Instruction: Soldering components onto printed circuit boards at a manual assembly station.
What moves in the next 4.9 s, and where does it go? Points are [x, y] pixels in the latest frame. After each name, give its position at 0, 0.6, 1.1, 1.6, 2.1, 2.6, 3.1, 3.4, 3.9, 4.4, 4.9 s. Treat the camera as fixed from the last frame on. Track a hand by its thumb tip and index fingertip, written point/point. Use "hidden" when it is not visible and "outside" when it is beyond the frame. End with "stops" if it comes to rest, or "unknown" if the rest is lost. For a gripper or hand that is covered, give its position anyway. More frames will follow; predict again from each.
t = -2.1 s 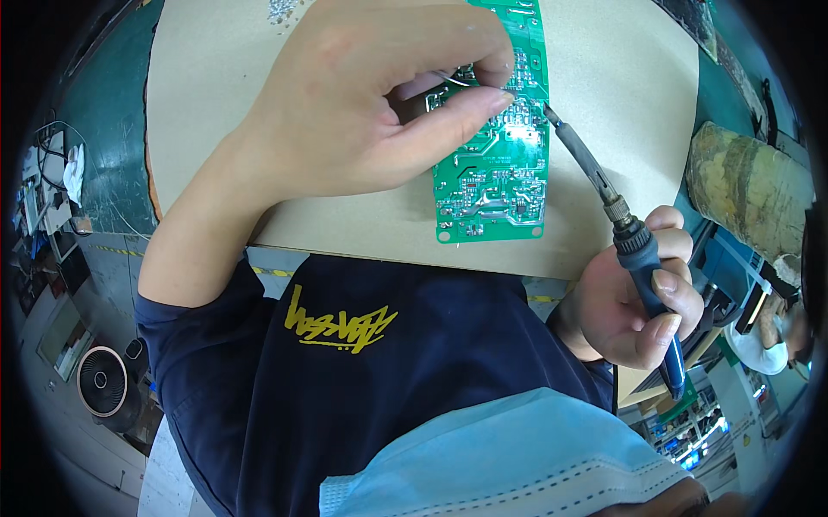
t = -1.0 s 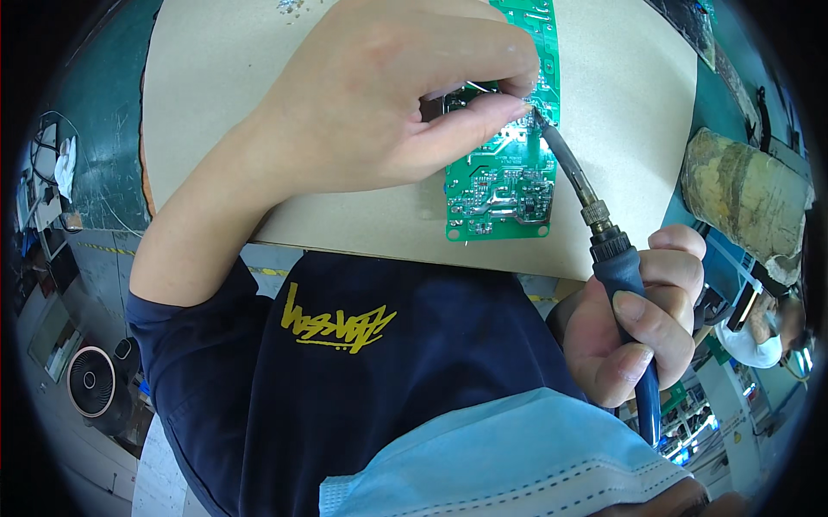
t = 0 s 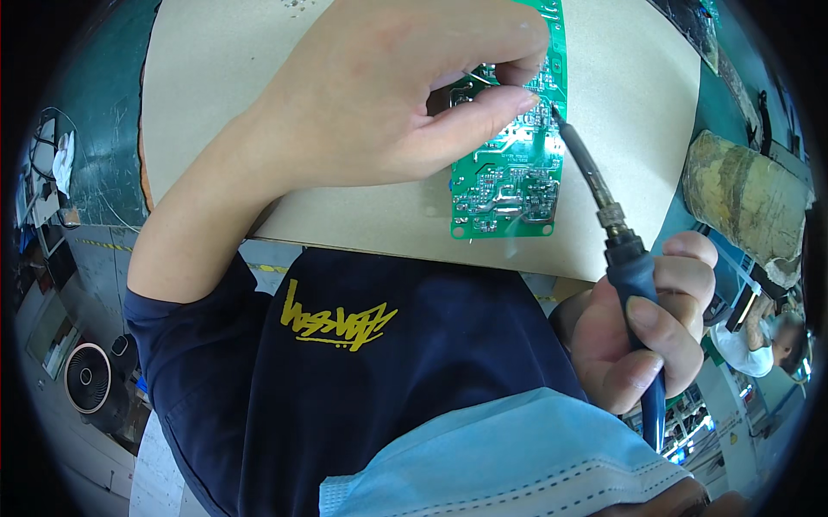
blue-handled soldering iron: [629, 268] [682, 137] [716, 162] [701, 175] [694, 162] [681, 163] [695, 157] [692, 159] [708, 152] [714, 152] [704, 153]
solder wire: [477, 78] [264, 235] [100, 272] [242, 43] hidden outside outside [129, 50] hidden hidden [83, 77]
green circuit board: [510, 129] [504, 109] [482, 86] hidden hidden hidden hidden hidden hidden hidden hidden
left hand: [483, 98]/[493, 76] outside [515, 147]/[426, 65] unknown
right hand: [634, 377]/[636, 307] [635, 249]/[669, 138] [644, 209]/[711, 170] [634, 238]/[706, 199] [640, 219]/[708, 185] [631, 225]/[696, 183] [635, 212]/[690, 172] [652, 214]/[690, 169] [673, 205]/[706, 161] [676, 198]/[711, 157] [662, 195]/[698, 153]

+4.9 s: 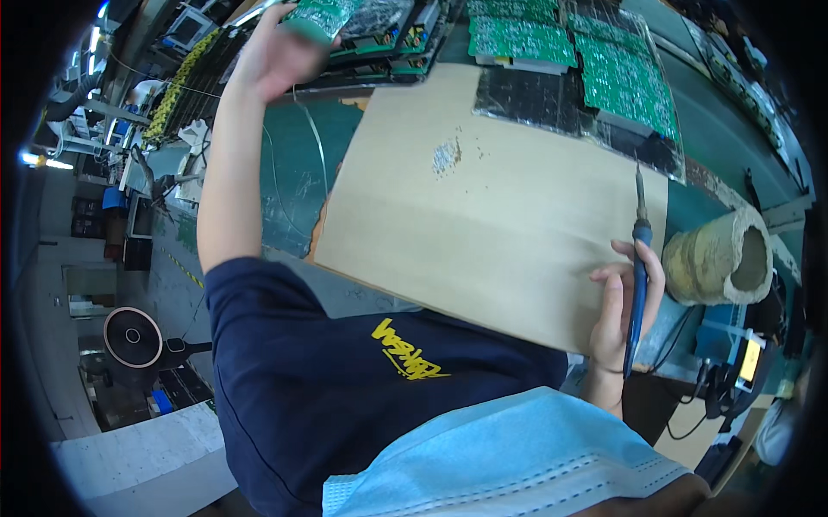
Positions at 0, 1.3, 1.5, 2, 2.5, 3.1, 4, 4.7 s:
blue-handled soldering iron: [642, 239] [511, 189] [490, 190] [484, 194] [495, 195] [487, 177] [487, 171] [488, 167]
solder wire: [317, 140] [372, 208] [381, 212] stops
green circuit board: [323, 16] [532, 214] stops
left hand: [298, 6]/[342, 19] [419, 106]/[428, 106] [427, 118]/[432, 118] [427, 124]/[425, 127] [429, 129]/[424, 133] [438, 142]/[433, 145] [438, 137]/[433, 139] [438, 129]/[433, 132]
right hand: [617, 274]/[640, 242] [534, 201]/[528, 180] [500, 204]/[507, 181] [485, 217]/[500, 188] [497, 215]/[515, 190] [491, 195]/[505, 172] unknown

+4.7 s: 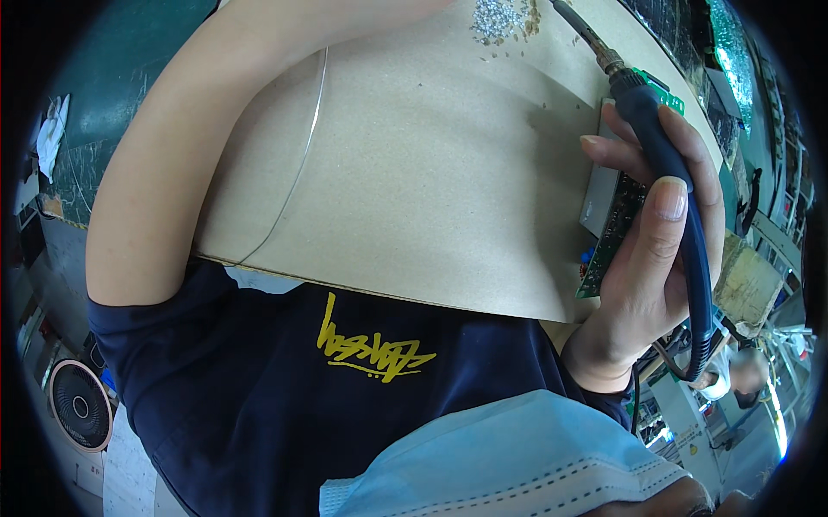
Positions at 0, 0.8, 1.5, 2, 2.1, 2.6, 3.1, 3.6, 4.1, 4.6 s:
blue-handled soldering iron: [637, 105] [625, 77] [652, 98] [703, 279] [696, 297] [675, 299] [670, 298] stops
solder wire: [314, 123] [319, 124] [316, 121] [345, 129] [386, 236] [639, 186] stops
left hand: outside outside outside [559, 2]/outside [603, 72]/[607, 64] [638, 184]/[655, 191] [626, 178]/[643, 183] [625, 182]/[641, 188] stops
right hand: [675, 182]/[657, 103] [660, 146]/[638, 57] [703, 184]/[675, 90] [711, 351]/[717, 285] [704, 359]/[713, 305] [682, 360]/[691, 323] [678, 357]/[683, 319] stops

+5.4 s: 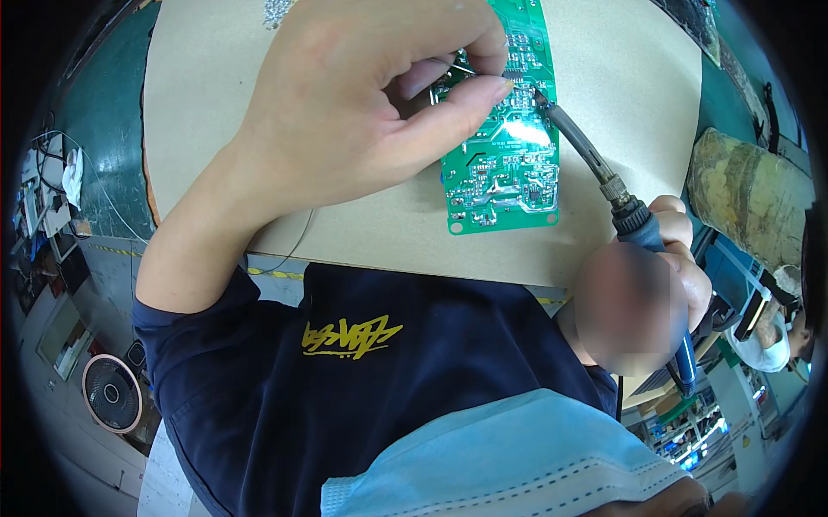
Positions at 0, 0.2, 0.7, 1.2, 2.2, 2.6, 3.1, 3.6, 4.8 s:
blue-handled soldering iron: [635, 226] [651, 231] [650, 236] [635, 255] [694, 233] [670, 133] [722, 179] [705, 181] [692, 159]
solder wire: [452, 65] [452, 65] [446, 58] [453, 65] [447, 54] [301, 206] [314, 273] outside hidden
green circuit board: [503, 116] [503, 116] [503, 116] [503, 116] [503, 116] [499, 89] [472, 73] hidden hidden
left hand: [461, 82]/[468, 71] [461, 82]/[473, 72] [462, 82]/[475, 72] [458, 62]/[470, 50] [423, 24]/[449, 12] outside [509, 123]/[388, 68] unknown
right hand: [664, 321]/[660, 259] [674, 329]/[671, 268] [672, 340]/[670, 277] [641, 375]/[643, 300] [662, 364]/[699, 279] [572, 226]/[658, 145] [659, 245]/[718, 187] [630, 254]/[712, 213] [628, 223]/[689, 176]

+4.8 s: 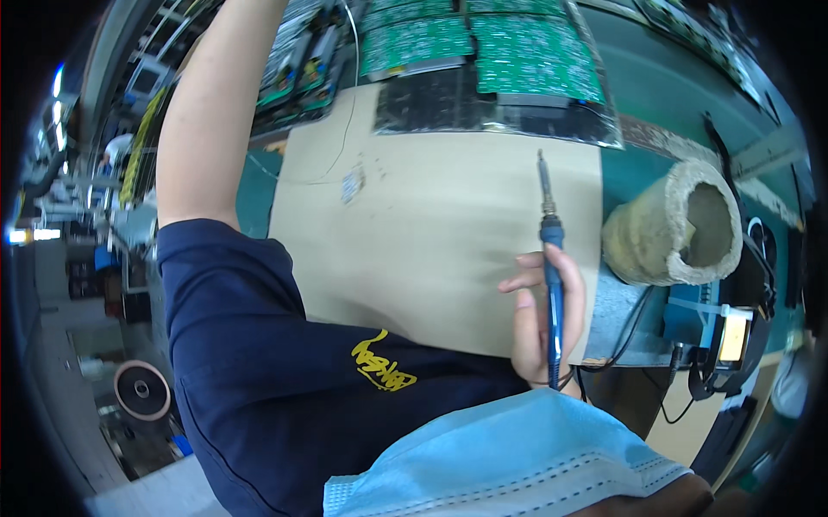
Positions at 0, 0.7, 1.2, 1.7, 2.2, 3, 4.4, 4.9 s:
blue-handled soldering iron: [552, 238] [474, 256] [477, 253] [480, 251] [483, 249] [500, 205] [518, 205] [508, 208]
solder wire: [354, 84] [265, 251] [236, 352] [224, 277] [244, 280] [208, 340] [286, 123] [251, 251]
green circuit board: hidden hidden hidden hidden hidden hidden [237, 53] [246, 137]
left hand: outside [290, 213]/[306, 200] [402, 364]/[415, 358] [468, 223]/[473, 210] [416, 197]/[418, 186] [355, 347]/[374, 344] [234, 49]/[232, 60] [211, 158]/[225, 171]
right hand: [520, 296]/[545, 249] [474, 298]/[467, 248] [542, 372]/outside [235, 310]/[246, 182] [479, 315]/[477, 267] [507, 241]/[501, 206] [515, 245]/[516, 217] [509, 245]/[509, 211]

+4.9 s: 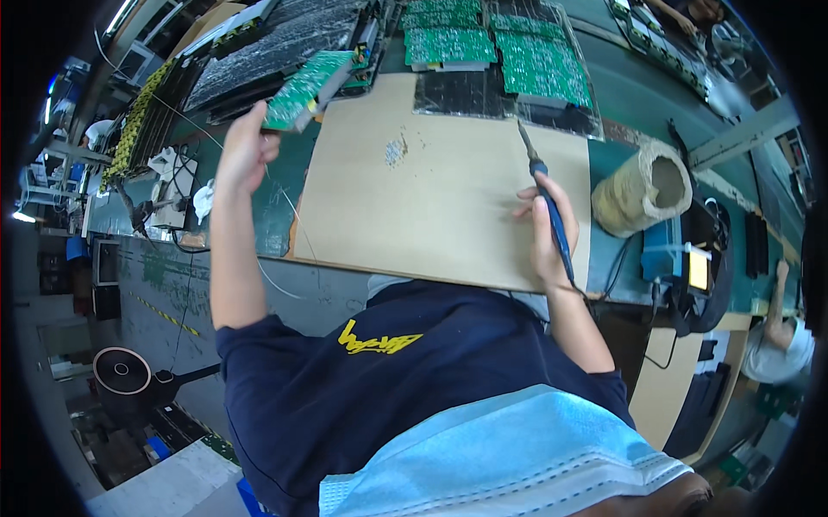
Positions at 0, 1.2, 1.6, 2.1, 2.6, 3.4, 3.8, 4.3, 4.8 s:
blue-handled soldering iron: [538, 173] [545, 184] [451, 149] [440, 144] [443, 146] [447, 146] [446, 146] [474, 151] [577, 242]
solder wire: [287, 200] [263, 200] [323, 199] [326, 195] [332, 194] [335, 196] [334, 195] [327, 208] [465, 174]
green circuit board: [308, 88] [490, 209] stops
left hand: [262, 103]/[275, 118] [425, 179]/[415, 156] [384, 125]/[381, 130] [376, 136]/[369, 137] [382, 137]/[377, 137] [385, 136]/[380, 135] [384, 134]/[378, 134] [377, 133]/[371, 135] [470, 178]/[466, 178]
right hand: [539, 199]/[537, 176] [577, 206]/[570, 173] [465, 153]/[466, 140] [446, 147]/[453, 135] [444, 149]/[457, 143] [448, 152]/[461, 143] [448, 153]/[461, 144] [483, 169]/[488, 144] [602, 281]/[596, 240]

